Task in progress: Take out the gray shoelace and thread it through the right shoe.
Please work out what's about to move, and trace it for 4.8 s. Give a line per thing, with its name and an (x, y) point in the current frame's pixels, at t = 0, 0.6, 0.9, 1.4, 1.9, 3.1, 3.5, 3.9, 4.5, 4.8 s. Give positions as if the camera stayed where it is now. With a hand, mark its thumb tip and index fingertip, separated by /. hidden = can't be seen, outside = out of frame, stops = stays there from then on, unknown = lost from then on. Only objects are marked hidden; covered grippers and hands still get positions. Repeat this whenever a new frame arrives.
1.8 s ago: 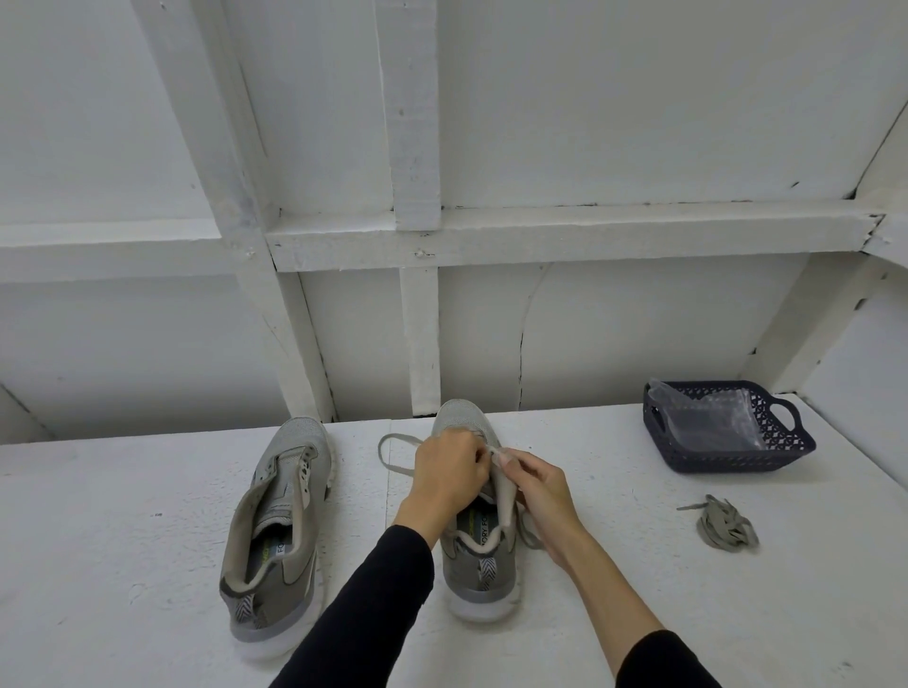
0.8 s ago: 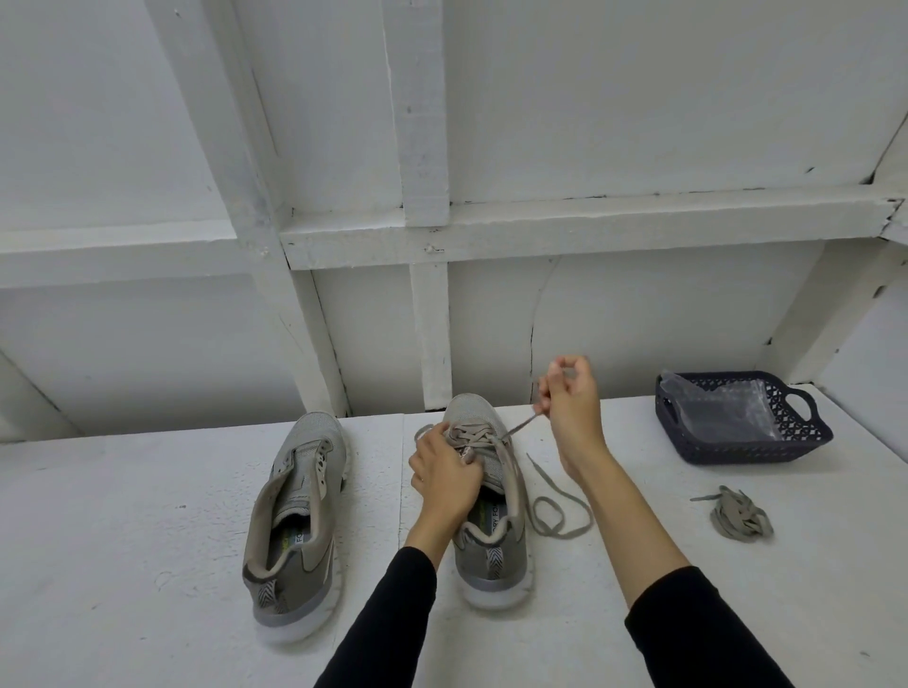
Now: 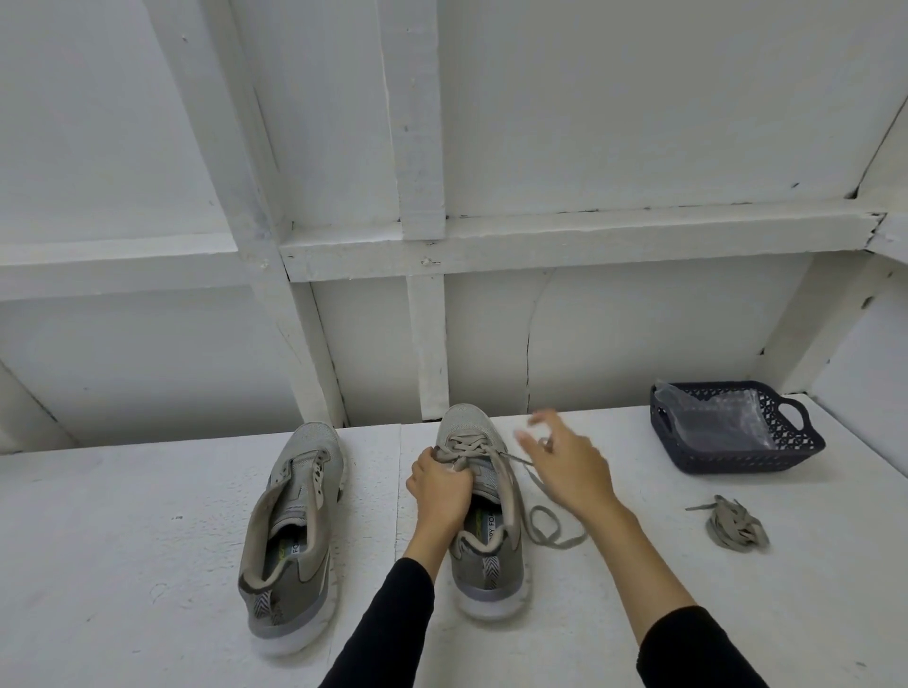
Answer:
gray shoelace: (497, 452) (502, 454) (496, 456) (496, 453) (496, 456) (490, 450) (494, 452) (488, 452) (511, 470) (515, 483)
left hand: (465, 467)/(442, 455) (456, 470)/(454, 439) (451, 465)/(468, 443) (463, 469)/(471, 445) (475, 454)/(486, 449) (474, 453)/(485, 446) (470, 456)/(473, 448) (455, 462)/(459, 448) stops
right hand: (517, 428)/(525, 433) (536, 418)/(526, 427) (510, 456)/(513, 482) (507, 453)/(519, 471) (507, 457)/(506, 461) (515, 443)/(508, 471) (505, 437)/(492, 439) (508, 447)/(503, 469) (548, 524)/(572, 507) (540, 464)/(545, 458)

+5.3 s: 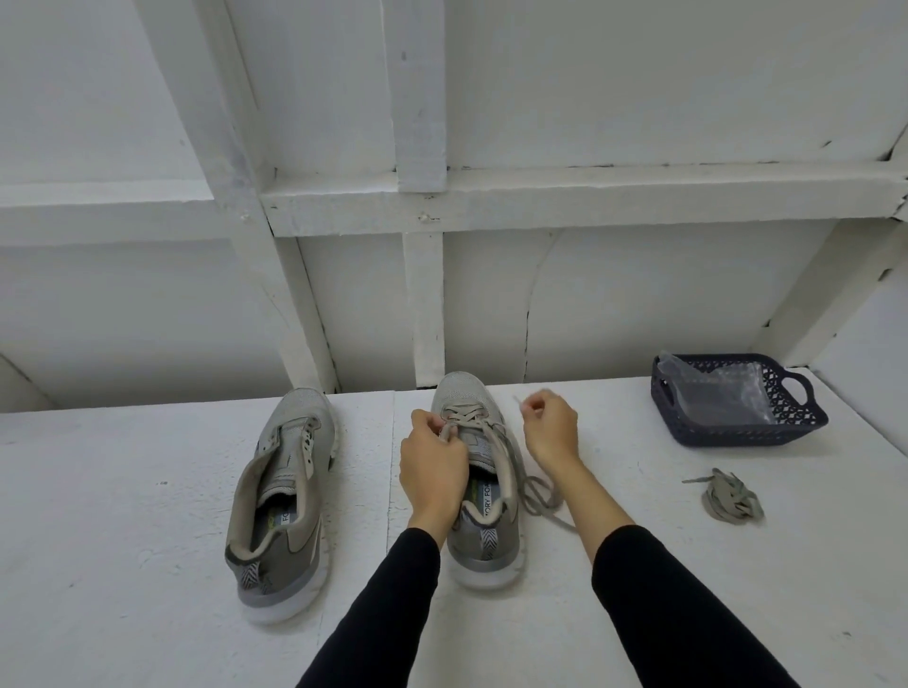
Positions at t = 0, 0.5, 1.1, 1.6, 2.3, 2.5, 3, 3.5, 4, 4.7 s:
gray shoelace: (499, 440) (469, 416) (461, 419) (458, 417) (462, 417) (463, 417) (462, 418) (449, 425) (470, 415) (491, 427)
left hand: (445, 427)/(442, 427) (451, 426)/(450, 432) (438, 421)/(451, 440) (431, 409)/(456, 421) (398, 386)/(402, 393) (431, 410)/(434, 434) (425, 401)/(420, 406) (383, 378)/(394, 398) (444, 413)/(439, 428) (445, 417)/(428, 410)
right hand: (530, 404)/(523, 407) (484, 411)/(482, 399) (466, 426)/(467, 409) (461, 420)/(464, 406) (481, 441)/(515, 424) (490, 440)/(511, 438) (490, 438)/(508, 442) (489, 438)/(508, 440) (502, 403)/(501, 413) (557, 458)/(579, 452)

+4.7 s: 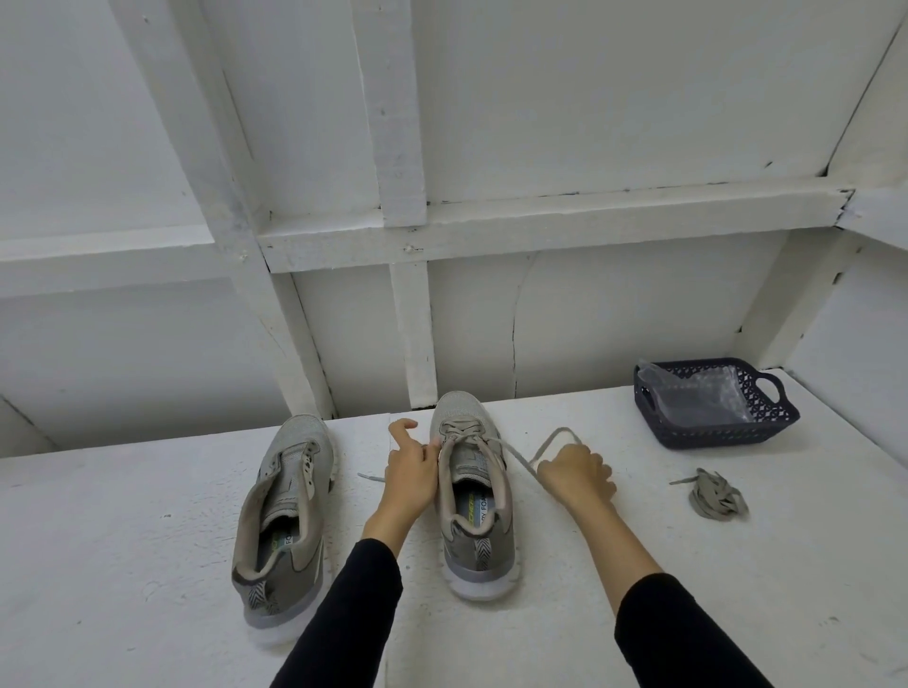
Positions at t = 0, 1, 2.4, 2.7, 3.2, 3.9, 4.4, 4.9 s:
gray shoelace: (482, 441) (452, 431) (454, 434) (445, 438) (443, 438) (444, 427) (477, 435) (483, 441)
left hand: (438, 433)/(422, 428) (432, 434)/(444, 435) (378, 432)/(397, 429) (374, 454)/(383, 429) (389, 460)/(390, 459) (372, 366)/(389, 367) (472, 427)/(472, 433) (481, 441)/(484, 445)
right hand: (548, 467)/(569, 461) (451, 439)/(450, 439) (481, 448)/(492, 431) (479, 449)/(483, 436) (481, 447)/(485, 436) (474, 444)/(486, 442) (506, 453)/(493, 451) (505, 452)/(496, 445)

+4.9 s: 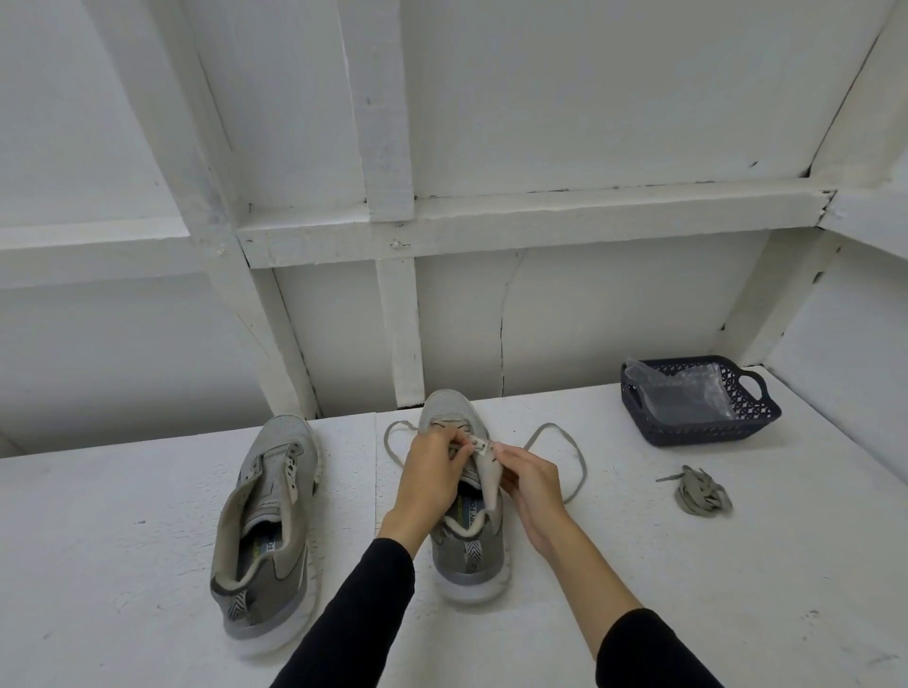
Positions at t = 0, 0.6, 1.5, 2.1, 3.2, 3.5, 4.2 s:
left hand: (470, 441)/(473, 446) (470, 435)/(476, 435) (448, 446)/(423, 423) (438, 453)/(417, 435) (433, 451)/(444, 438) (439, 447)/(446, 438) (431, 452)/(445, 447)
right hand: (495, 452)/(485, 446) (501, 439)/(486, 437) (515, 377)/(508, 383) (505, 370)/(512, 390) (505, 446)/(521, 464) (490, 450)/(498, 479) (540, 446)/(525, 436)

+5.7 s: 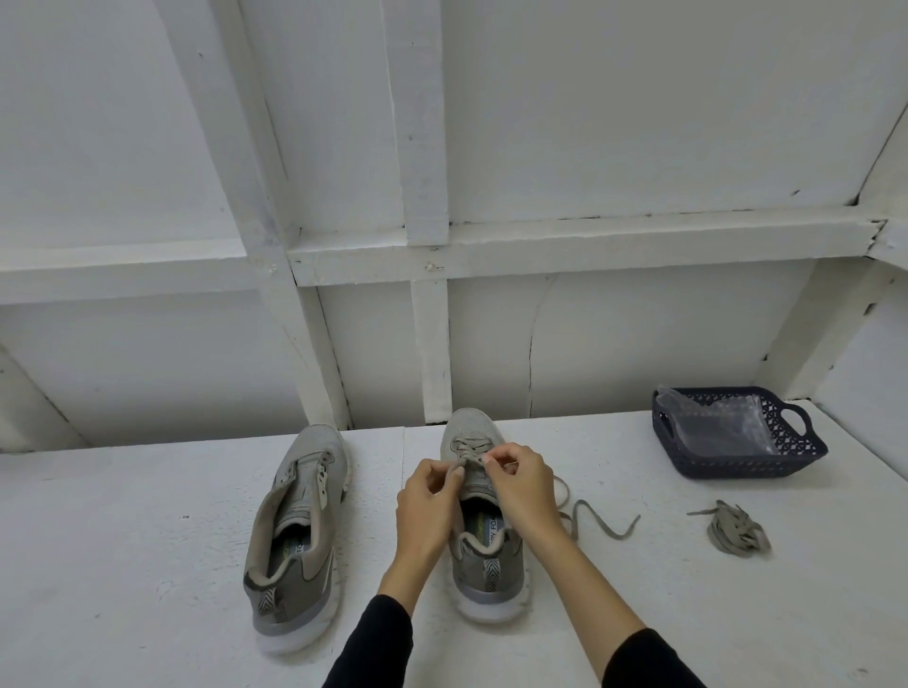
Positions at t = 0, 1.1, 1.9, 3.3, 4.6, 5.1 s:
gray shoelace: (478, 454) (554, 507) (471, 456) (468, 453) stops
left hand: (459, 468)/(460, 471) (443, 464)/(459, 463) (446, 454)/(455, 459) (407, 435)/(422, 450) (457, 454)/(457, 458) (460, 455)/(463, 453)
right hand: (487, 454)/(482, 456) (474, 451)/(480, 457) (472, 464)/(479, 452) (488, 471)/(498, 451) (476, 458)/(481, 476) (474, 458)/(474, 461)

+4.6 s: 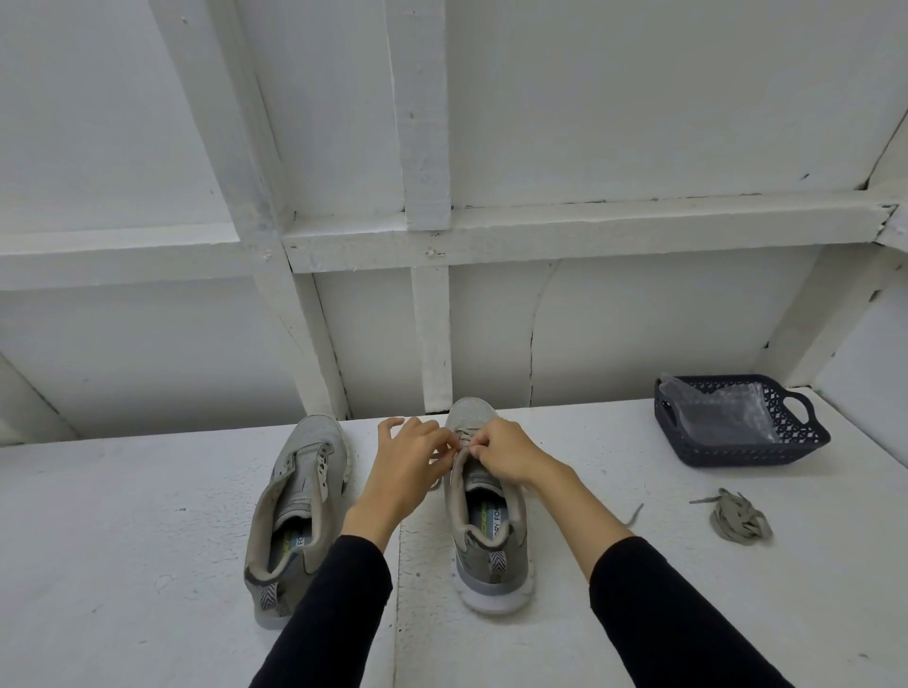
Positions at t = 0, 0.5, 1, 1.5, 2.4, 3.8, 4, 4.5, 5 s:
gray shoelace: (464, 441) (467, 440) (467, 441) (474, 448) (472, 442) (476, 444) stops
left hand: (459, 445)/(459, 449) (462, 445)/(466, 444) (442, 460)/(444, 456) (441, 462)/(449, 458) (451, 462)/(445, 461) (395, 439)/(407, 432) (433, 409)/(439, 420) (471, 427)/(471, 443) (441, 410)/(448, 410)
right hand: (478, 449)/(484, 466) (477, 448)/(476, 451) (482, 444)/(479, 438) (486, 455)/(478, 448) (488, 451)/(485, 442) (520, 449)/(520, 447) (525, 444)/(520, 441) (496, 437)/(482, 428) (505, 407)/(506, 436)

